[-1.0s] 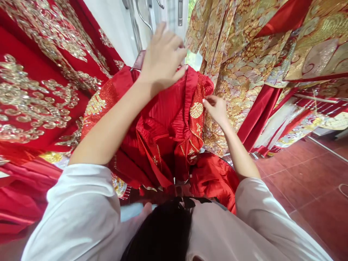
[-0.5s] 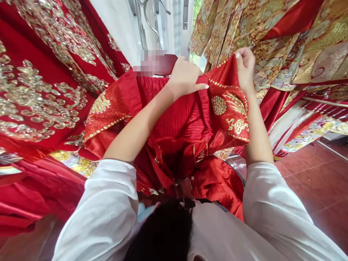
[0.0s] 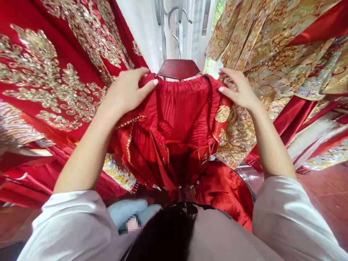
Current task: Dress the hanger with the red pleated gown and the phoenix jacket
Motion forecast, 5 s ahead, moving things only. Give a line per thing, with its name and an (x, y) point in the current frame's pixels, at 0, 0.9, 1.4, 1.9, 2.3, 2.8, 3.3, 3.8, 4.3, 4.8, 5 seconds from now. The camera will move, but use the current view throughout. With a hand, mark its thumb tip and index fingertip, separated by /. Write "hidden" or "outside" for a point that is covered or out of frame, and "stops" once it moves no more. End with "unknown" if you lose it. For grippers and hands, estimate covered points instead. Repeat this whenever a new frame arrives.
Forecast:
red pleated gown: (174, 127) (177, 129) (177, 126) (178, 125) (179, 123) (178, 123) (178, 123) (175, 122) (174, 119) (176, 129) (178, 129)
left hand: (154, 82)/(151, 77) (155, 134)/(154, 143) (175, 155)/(175, 155) (175, 169)/(177, 171) (176, 169)/(178, 171) (175, 166)/(177, 168) (174, 151)/(173, 151) (175, 152)/(176, 153) (177, 153)/(178, 155) (173, 154)/(173, 152) (177, 152)/(178, 149)
right hand: (219, 87)/(217, 77) (211, 130)/(213, 140) (184, 142)/(185, 149) (174, 167)/(175, 171) (173, 166)/(173, 168) (175, 154)/(176, 159) (174, 147)/(175, 154) (173, 131)/(172, 135) (173, 127)/(169, 127) (179, 150)/(184, 157) (179, 164)/(182, 170)

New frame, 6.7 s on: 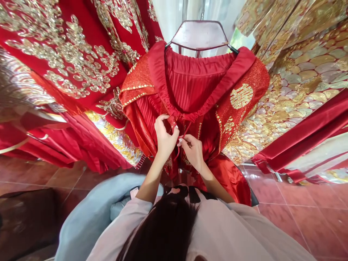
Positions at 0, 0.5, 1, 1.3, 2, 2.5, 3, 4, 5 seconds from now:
left hand: (175, 127)/(171, 119) (176, 132)/(172, 131) (137, 136)/(129, 133) (185, 131)/(186, 139) (132, 68)/(129, 70) (181, 103)/(177, 98) (190, 90)/(186, 91) (197, 73)/(192, 69) (182, 79)/(176, 82)
right hand: (180, 139)/(178, 142) (181, 140)/(179, 144) (180, 139)/(179, 143) (184, 138)/(179, 139) (233, 101)/(234, 104) (201, 93)/(198, 99) (202, 84)/(201, 87) (204, 59)/(195, 69) (202, 78)/(203, 83)

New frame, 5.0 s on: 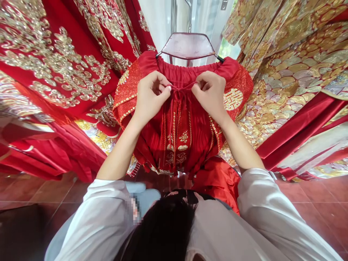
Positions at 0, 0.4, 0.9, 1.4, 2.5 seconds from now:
left hand: (173, 87)/(167, 89) (172, 85)/(167, 90) (167, 89)/(161, 93) (160, 63)/(153, 68) (149, 53)/(138, 67)
right hand: (192, 85)/(194, 90) (196, 83)/(201, 86) (199, 90)/(203, 85) (240, 75)/(236, 76) (262, 93)/(266, 106)

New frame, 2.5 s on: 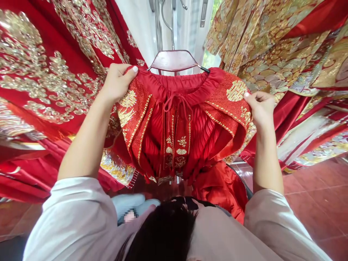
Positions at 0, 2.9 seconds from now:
left hand: (139, 69)/(130, 81) (132, 74)/(119, 89)
right hand: (243, 95)/(248, 106) (238, 102)/(237, 104)

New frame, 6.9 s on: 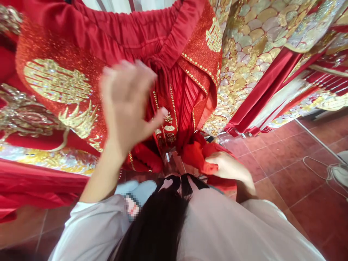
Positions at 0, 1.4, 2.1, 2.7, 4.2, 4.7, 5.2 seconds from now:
red phoenix jacket: (206, 159) (178, 124) (150, 157) (119, 199) outside outside outside
left hand: (166, 114)/(153, 75) (166, 154)/(162, 144) (66, 183)/(53, 167) (58, 214)/(14, 190) unknown
right hand: (209, 167)/(213, 170) (203, 70)/(181, 70) (206, 96)/(204, 90) (146, 158)/(138, 163) (63, 42)/(40, 27) outside outside

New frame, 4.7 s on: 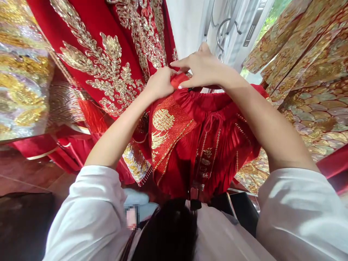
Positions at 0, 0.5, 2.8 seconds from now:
red phoenix jacket: (177, 81) (150, 89) (166, 131)
right hand: (179, 87)/(176, 77) (184, 76)/(182, 75) (201, 93)/(202, 101)

